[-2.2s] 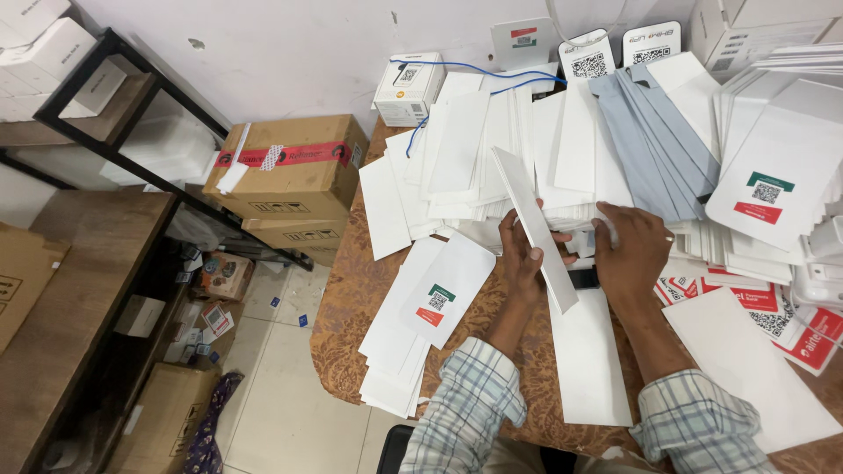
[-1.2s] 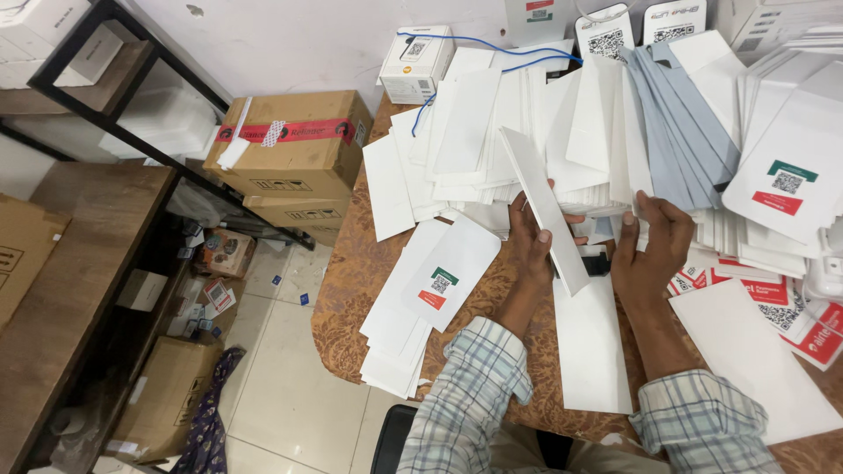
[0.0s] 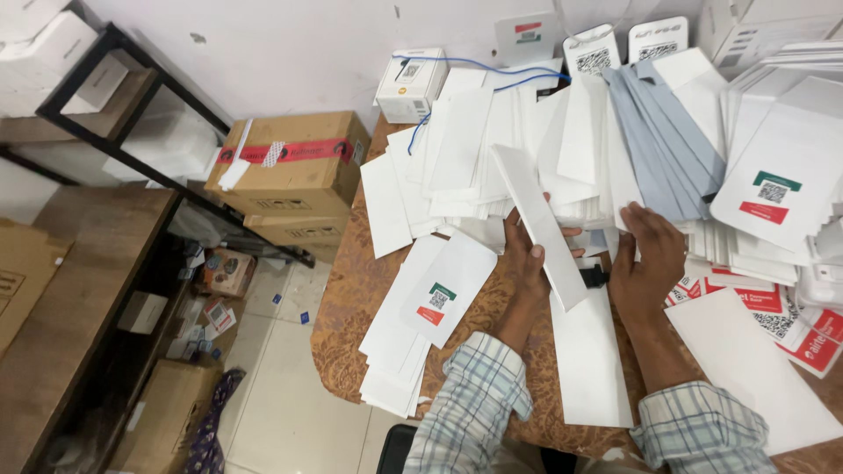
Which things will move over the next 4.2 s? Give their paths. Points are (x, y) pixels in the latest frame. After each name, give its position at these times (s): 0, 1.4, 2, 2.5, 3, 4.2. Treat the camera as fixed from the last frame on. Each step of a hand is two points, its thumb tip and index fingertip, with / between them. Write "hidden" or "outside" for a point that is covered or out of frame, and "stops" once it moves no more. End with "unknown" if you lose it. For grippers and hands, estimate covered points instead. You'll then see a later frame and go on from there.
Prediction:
white envelope: (623, 161) (573, 213) stops
right hand: (629, 232)/(626, 211) (726, 241)/(657, 235) (605, 237)/(602, 225) (667, 238)/(627, 201) (582, 252)/(609, 205) (570, 259)/(598, 210)

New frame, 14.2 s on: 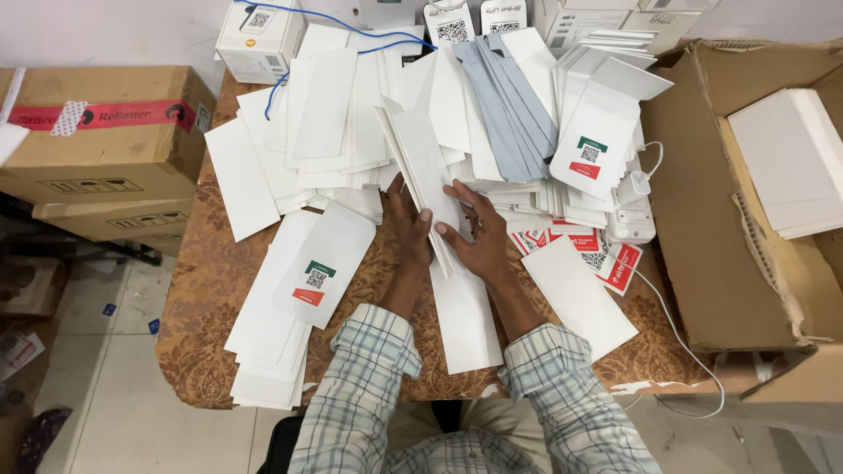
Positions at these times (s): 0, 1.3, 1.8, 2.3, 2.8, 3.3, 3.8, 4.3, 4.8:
stack of white envelopes: (415, 188) (400, 197) (396, 200) (397, 197) (398, 197) (395, 201) (393, 195) stops
white envelope: (482, 128) (476, 141) (399, 198) hidden hidden hidden hidden hidden hidden
white envelope: hidden hidden (481, 136) (481, 136) (478, 131) (395, 199) hidden hidden hidden
left hand: (429, 210)/(403, 172) (394, 205)/(380, 173) (383, 200)/(377, 171) (385, 200)/(378, 172) (390, 197)/(374, 173) (382, 201)/(372, 171) (394, 197)/(379, 168) (397, 197)/(370, 173) (394, 196)/(372, 171)
right hand: (437, 225)/(457, 180) (513, 208)/(508, 185) (437, 264)/(431, 241) (480, 195)/(483, 167) (507, 200)/(503, 173) (433, 276)/(427, 246) (436, 244)/(429, 212) (437, 169)/(457, 132) (483, 192)/(479, 156)

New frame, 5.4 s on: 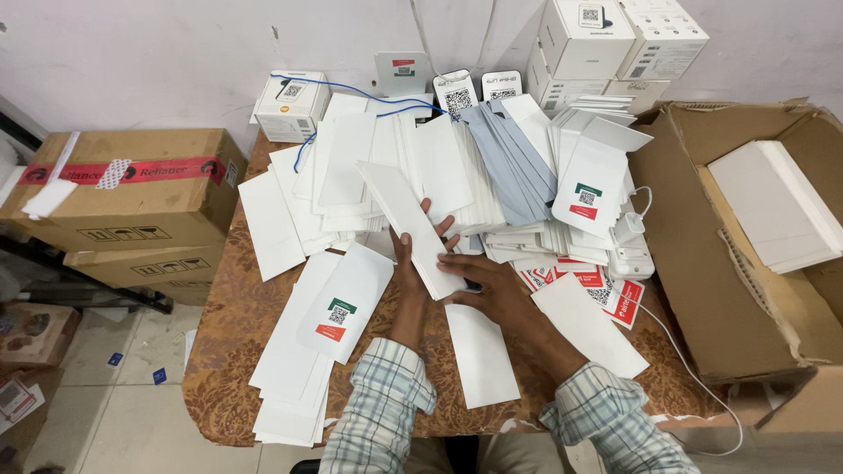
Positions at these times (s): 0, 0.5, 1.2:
white envelope: (444, 166) (444, 167) (466, 178)
right hand: (448, 304)/(440, 265) (460, 205)/(485, 191) (494, 229)/(500, 230)

